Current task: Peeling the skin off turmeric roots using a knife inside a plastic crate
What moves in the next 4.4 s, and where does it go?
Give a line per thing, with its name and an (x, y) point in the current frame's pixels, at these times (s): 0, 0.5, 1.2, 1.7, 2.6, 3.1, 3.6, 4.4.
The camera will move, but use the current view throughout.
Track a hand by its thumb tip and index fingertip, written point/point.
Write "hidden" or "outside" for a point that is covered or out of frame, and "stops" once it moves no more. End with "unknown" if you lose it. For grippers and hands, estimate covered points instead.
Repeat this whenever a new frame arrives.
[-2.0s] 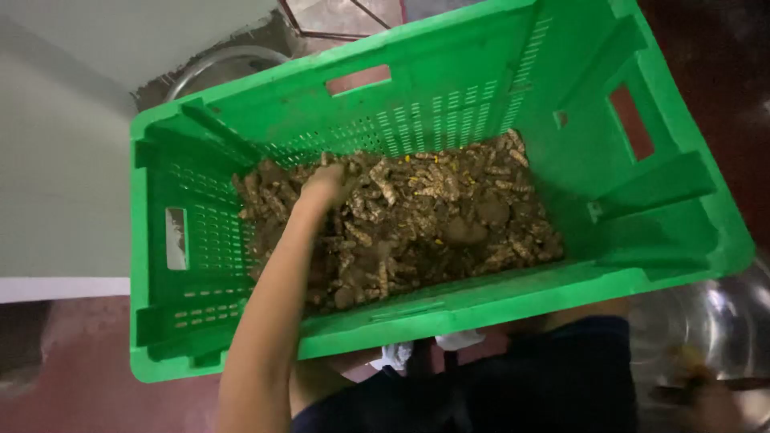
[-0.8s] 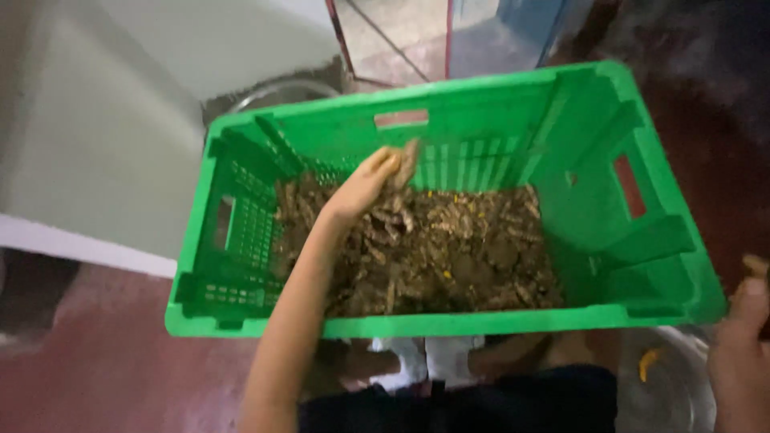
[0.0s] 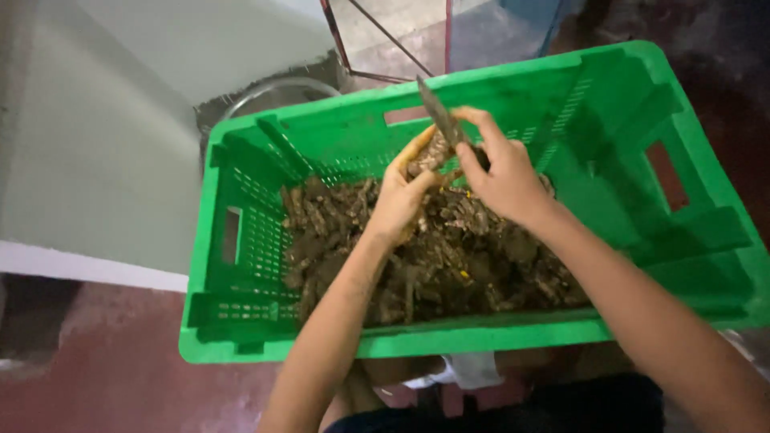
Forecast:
small knife with dark handle: (448, 125) (453, 125) (432, 161) (437, 162) (432, 170) (446, 151) (434, 162) (447, 155)
knobby turmeric root: (431, 156) (447, 159) (443, 155) (447, 159) (444, 160) (444, 160) (452, 158) (441, 150)
left hand: (446, 179)/(435, 121) (448, 178)/(446, 130) (458, 185)/(439, 128) (465, 179)/(452, 139) (449, 184)/(445, 140) (440, 172)/(445, 143) (444, 173)/(434, 152) (437, 163)/(428, 156)
right hand: (463, 153)/(455, 117) (472, 148)/(459, 107) (467, 163)/(471, 164) (470, 171)/(475, 174) (458, 181)/(468, 181) (471, 168)/(484, 168) (466, 171)/(471, 180) (472, 168)/(481, 168)

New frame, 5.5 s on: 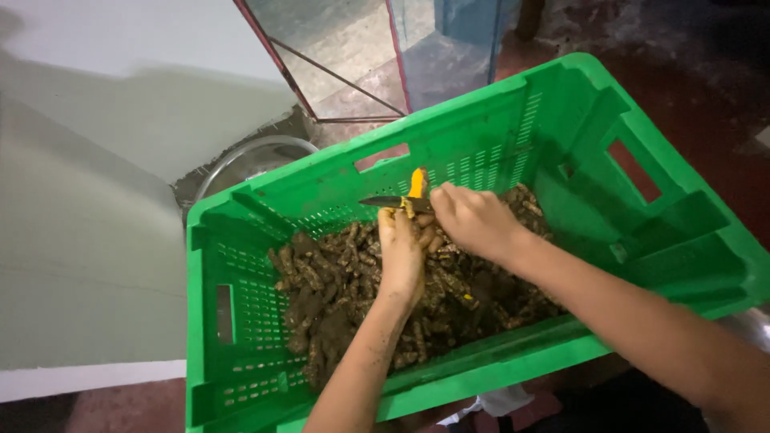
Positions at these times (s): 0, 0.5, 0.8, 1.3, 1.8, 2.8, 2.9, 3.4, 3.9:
small knife with dark handle: (407, 203) (411, 194) (404, 213) (434, 157) (403, 214) (411, 200) (404, 209) (450, 161) (414, 201)
left hand: (405, 208)/(406, 206) (393, 195)/(397, 207) (393, 195)/(403, 208) (393, 200)/(406, 219) (390, 196)/(407, 210) (399, 201)/(403, 216) (401, 204)/(402, 217) (398, 204)/(404, 220) (415, 204)/(409, 208)
right hand: (436, 204)/(443, 204) (435, 206)/(447, 201) (435, 214)/(442, 213) (459, 176)/(459, 170) (436, 214)/(438, 211) (439, 210)/(446, 207) (433, 213)/(438, 211) (475, 184)/(473, 166) (439, 210)/(448, 205)

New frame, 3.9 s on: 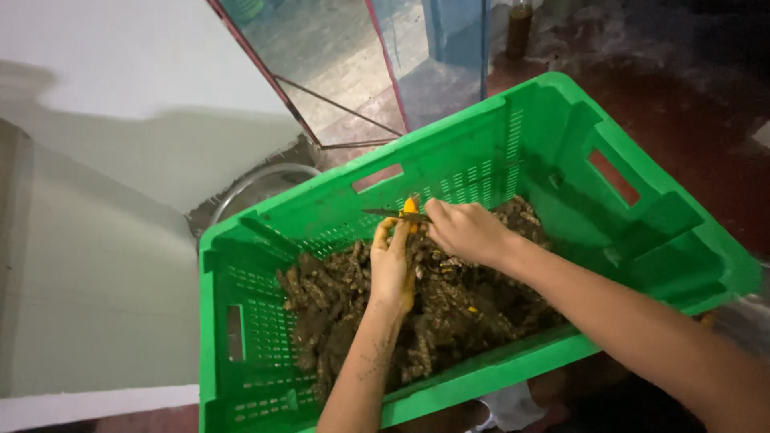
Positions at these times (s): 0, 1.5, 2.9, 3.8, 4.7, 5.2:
small knife with dark handle: (407, 216) (417, 206) (430, 190) (412, 216) (411, 221) (434, 188)
left hand: (406, 220)/(401, 223) (421, 228)/(410, 218) (434, 238)/(432, 211) (423, 233)/(425, 221) (426, 241)/(418, 221) (430, 243)/(430, 225)
right hand: (431, 224)/(439, 219) (441, 219)/(447, 211) (454, 202)/(458, 197) (441, 220)/(447, 215) (442, 223)/(441, 216) (456, 202)/(460, 191)

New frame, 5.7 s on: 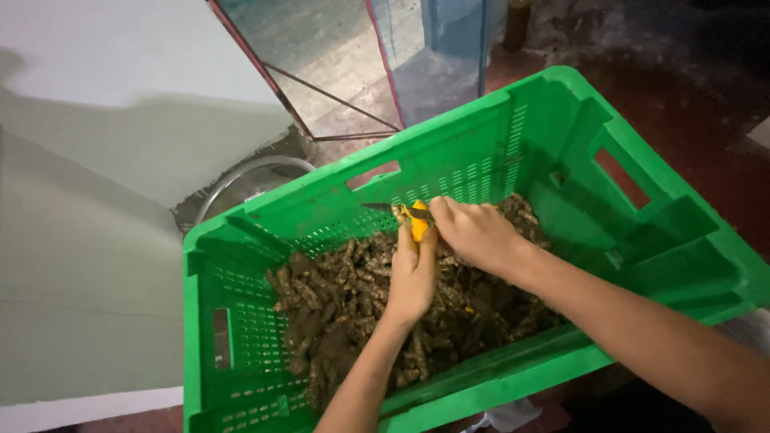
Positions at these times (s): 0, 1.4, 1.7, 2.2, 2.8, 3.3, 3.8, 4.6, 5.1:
small knife with dark handle: (408, 210) (408, 220) (404, 230) (406, 219) (406, 221) (421, 193) (439, 179) (412, 208) (407, 216)
knobby turmeric root: (420, 226) (408, 216) (407, 219) (409, 214) (406, 208) (412, 210) (409, 211) (417, 210) (405, 212)
left hand: (426, 230)/(432, 236) (428, 236)/(418, 235) (425, 243)/(429, 242) (427, 234)/(414, 226) (418, 227)/(415, 221) (421, 229)/(415, 224) (416, 226)/(413, 224) (418, 223)/(428, 219) (398, 218)/(420, 233)
right hand: (441, 217)/(442, 213) (442, 219)/(439, 214) (436, 222)/(435, 223) (442, 220)/(442, 214) (440, 223)/(438, 212) (453, 202)/(449, 185) (468, 196)/(469, 182) (447, 200)/(443, 194) (440, 226)/(431, 205)

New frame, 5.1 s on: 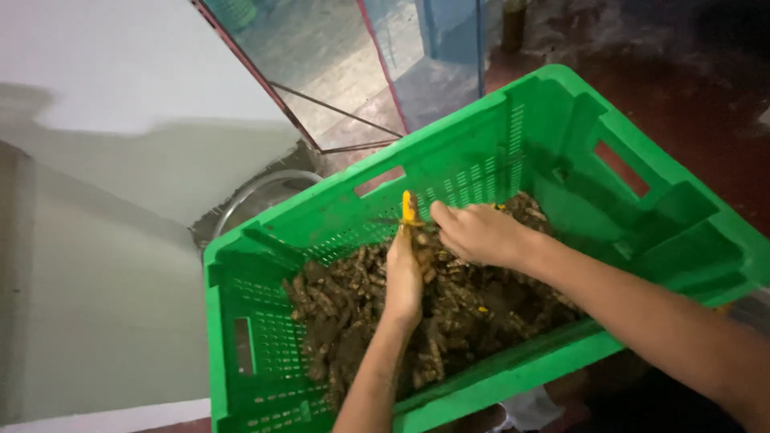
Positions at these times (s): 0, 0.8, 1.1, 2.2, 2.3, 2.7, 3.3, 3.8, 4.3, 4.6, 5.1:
small knife with dark handle: (413, 223) (422, 185) (423, 213) (419, 210) (432, 183) (412, 223) (418, 222) (413, 224) (417, 216) stops
knobby turmeric root: (410, 218) (409, 233) (414, 222) (424, 225) (422, 225) (421, 221) (414, 224) (415, 229) (425, 224) (424, 225) (426, 231)
left hand: (404, 225)/(426, 238) (389, 237)/(419, 252) (400, 225)/(427, 249) (443, 238)/(445, 257) (442, 240)/(445, 256) (449, 236)/(435, 255) (416, 236)/(421, 243) (411, 234)/(424, 251) (430, 243)/(436, 247) (428, 234)/(435, 231) (427, 241)/(433, 239)
right hand: (445, 230)/(435, 210) (456, 200)/(451, 189) (451, 219)/(446, 208) (455, 209)/(445, 201) (464, 198)/(453, 187) (452, 222)/(439, 212) (447, 231)/(438, 216) (452, 215)/(441, 207) (451, 218)/(444, 211) (450, 221)/(449, 216) (458, 220)/(445, 207)

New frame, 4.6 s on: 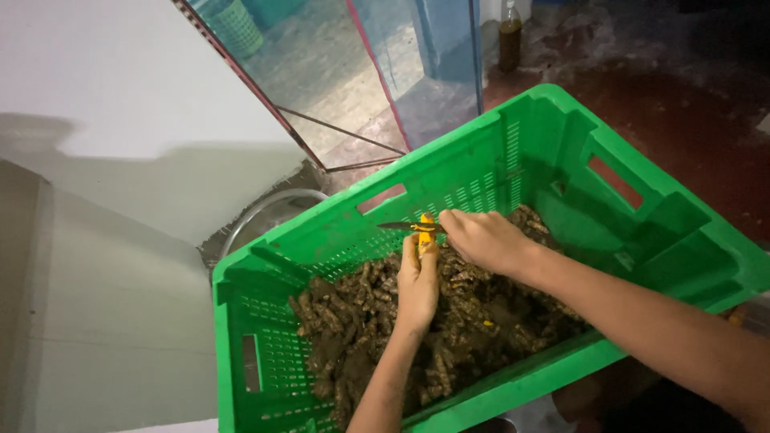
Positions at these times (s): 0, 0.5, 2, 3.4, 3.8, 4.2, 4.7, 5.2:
small knife with dark handle: (421, 226) (421, 230) (444, 207) (407, 234) (419, 233) (414, 231) (423, 219) (453, 185)
knobby turmeric root: (426, 237) (428, 243) (416, 241) (417, 221) (434, 228) (427, 222) (432, 222) (413, 235)
left hand: (429, 246)/(436, 242) (429, 253)/(435, 251) (435, 252)/(422, 236) (424, 251)/(424, 245) (431, 254)/(430, 248) (430, 254)/(428, 248) (433, 249)/(427, 233) (422, 256)/(418, 248)
right hand: (451, 233)/(450, 228) (459, 231)/(447, 219) (457, 225)/(458, 208) (439, 248)/(430, 237) (461, 238)/(451, 229) (442, 254)/(429, 238) (453, 240)/(453, 232) (484, 213)/(477, 205)

